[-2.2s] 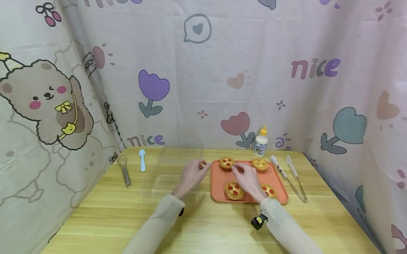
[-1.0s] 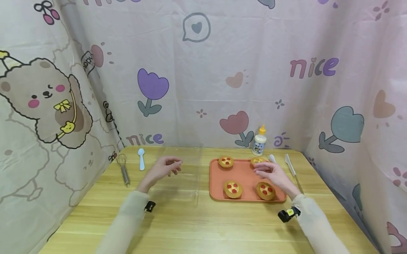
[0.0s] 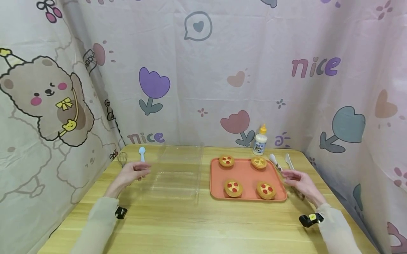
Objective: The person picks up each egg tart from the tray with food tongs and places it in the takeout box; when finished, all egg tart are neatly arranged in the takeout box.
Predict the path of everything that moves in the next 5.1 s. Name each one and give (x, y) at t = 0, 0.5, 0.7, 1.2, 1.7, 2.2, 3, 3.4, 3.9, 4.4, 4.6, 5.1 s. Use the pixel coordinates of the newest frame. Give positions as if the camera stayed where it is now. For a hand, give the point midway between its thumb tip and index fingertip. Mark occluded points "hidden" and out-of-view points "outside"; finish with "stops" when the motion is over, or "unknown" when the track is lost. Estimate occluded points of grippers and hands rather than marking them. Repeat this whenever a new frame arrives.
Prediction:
white-tipped food tongs: (286, 170) (286, 170) (286, 170) (286, 170) (289, 174) (290, 171) (295, 167) (291, 166) (287, 171) (287, 182) (289, 186) (292, 188)
right hand: (281, 177) (290, 182) (291, 184) (289, 184) (290, 183) (296, 179) (299, 174) (297, 173) (296, 178) (297, 187) (300, 190) (305, 192)

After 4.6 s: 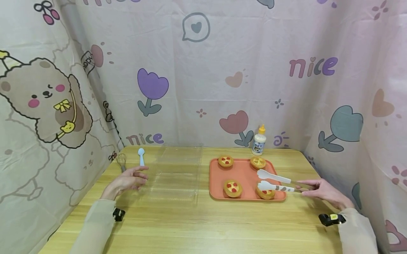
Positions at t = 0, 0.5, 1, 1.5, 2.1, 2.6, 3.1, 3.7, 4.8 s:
white-tipped food tongs: (287, 185) (291, 187) (291, 190) (288, 188) (275, 180) (259, 175) (247, 172) (227, 167) (203, 167)
egg tart with red topping: (266, 191) (266, 191) (265, 190) (262, 186) (249, 178) (233, 173) (221, 168) (202, 165) (180, 165)
right hand: (299, 189) (304, 192) (303, 194) (300, 191) (285, 184) (267, 179) (254, 175) (234, 172) (207, 171)

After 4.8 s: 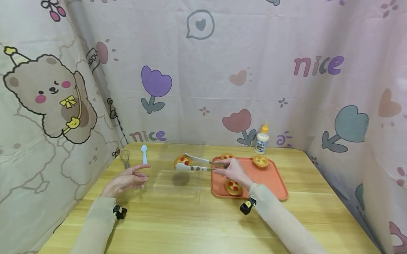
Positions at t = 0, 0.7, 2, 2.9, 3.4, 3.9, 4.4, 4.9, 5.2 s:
white-tipped food tongs: (205, 165) (193, 170) (187, 169) (188, 167) (192, 166) (200, 166) (213, 167) (228, 168) (234, 167)
egg tart with red topping: (182, 163) (172, 169) (165, 171) stops
right hand: (209, 169) (197, 171) (188, 170) (191, 169) (194, 167) (203, 167) (217, 170) (233, 169) (239, 169)

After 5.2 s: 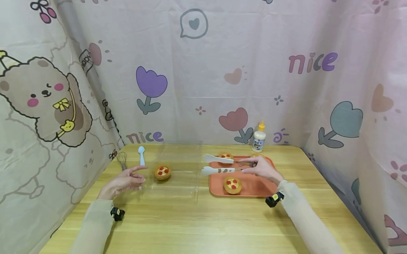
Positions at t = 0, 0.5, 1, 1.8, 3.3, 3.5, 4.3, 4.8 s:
white-tipped food tongs: (231, 166) (240, 167) (249, 170) (257, 180) (253, 177) (251, 176) (239, 171) (229, 168)
egg tart with red topping: (232, 186) (232, 186) (232, 186) (232, 186) (228, 181) (225, 180) (213, 174) (202, 170)
right hand: (237, 168) (245, 169) (257, 174) (265, 180) (261, 179) (259, 177) (246, 174) (236, 171)

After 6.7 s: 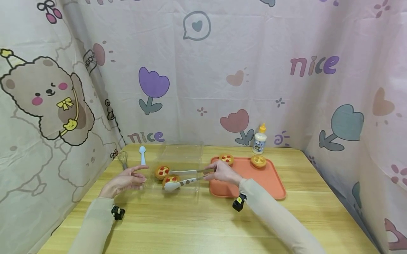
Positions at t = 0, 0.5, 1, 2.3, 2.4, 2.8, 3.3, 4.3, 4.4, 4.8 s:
white-tipped food tongs: (194, 176) (191, 176) (193, 175) (192, 176) (192, 176) (190, 176) (187, 177) (200, 171) (203, 170) (214, 170)
egg tart with red topping: (171, 183) (168, 184) (168, 184) (163, 186) (163, 186) stops
right hand: (198, 176) (194, 177) (195, 175) (196, 175) (196, 175) (193, 175) (191, 176) (205, 172) (207, 172) (219, 172)

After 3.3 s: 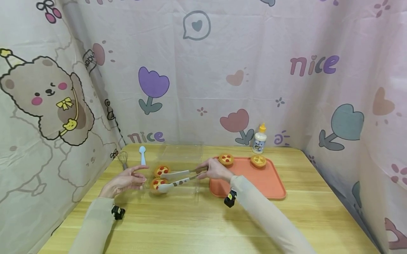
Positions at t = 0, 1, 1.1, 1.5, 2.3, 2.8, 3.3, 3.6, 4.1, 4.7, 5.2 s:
white-tipped food tongs: (188, 176) (201, 171) (203, 170) (214, 169) (235, 167) (248, 167) (261, 165) (267, 165) (278, 163) (279, 166) (279, 167)
right hand: (191, 176) (205, 172) (208, 172) (219, 171) (241, 170) (255, 170) (269, 170) (275, 171) (286, 170) (286, 171) (286, 173)

